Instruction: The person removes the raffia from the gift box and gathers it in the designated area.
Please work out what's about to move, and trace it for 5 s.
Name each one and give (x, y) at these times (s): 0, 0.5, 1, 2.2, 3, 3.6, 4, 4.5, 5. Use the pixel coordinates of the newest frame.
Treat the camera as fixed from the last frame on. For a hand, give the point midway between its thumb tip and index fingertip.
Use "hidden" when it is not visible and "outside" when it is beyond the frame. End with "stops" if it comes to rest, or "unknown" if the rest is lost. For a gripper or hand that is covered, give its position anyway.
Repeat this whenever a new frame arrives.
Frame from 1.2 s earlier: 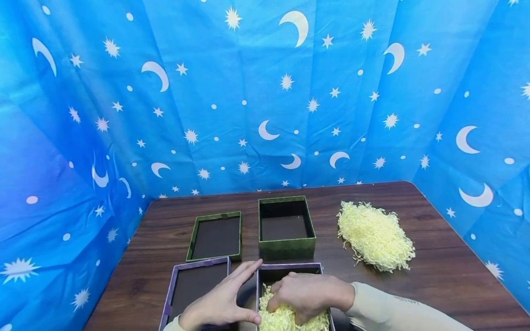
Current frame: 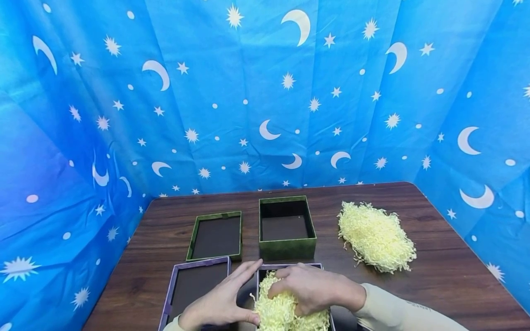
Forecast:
clump of pale yellow raffia: (289, 311) (288, 307) (289, 303) (299, 296) (322, 285) (341, 278) (353, 279) (366, 280) (381, 287)
right hand: (288, 302) (288, 295) (289, 291) (304, 280) (326, 265) (344, 258) (356, 259) (368, 260) (385, 265)

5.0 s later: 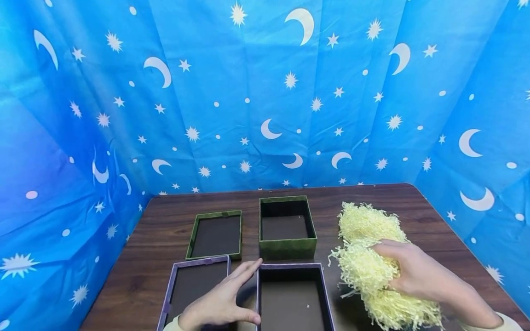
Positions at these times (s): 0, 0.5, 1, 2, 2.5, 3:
clump of pale yellow raffia: (382, 288) (396, 296) (404, 304) (406, 310) (403, 310) hidden
right hand: (386, 266) (397, 274) (404, 285) (413, 299) (411, 301) unknown

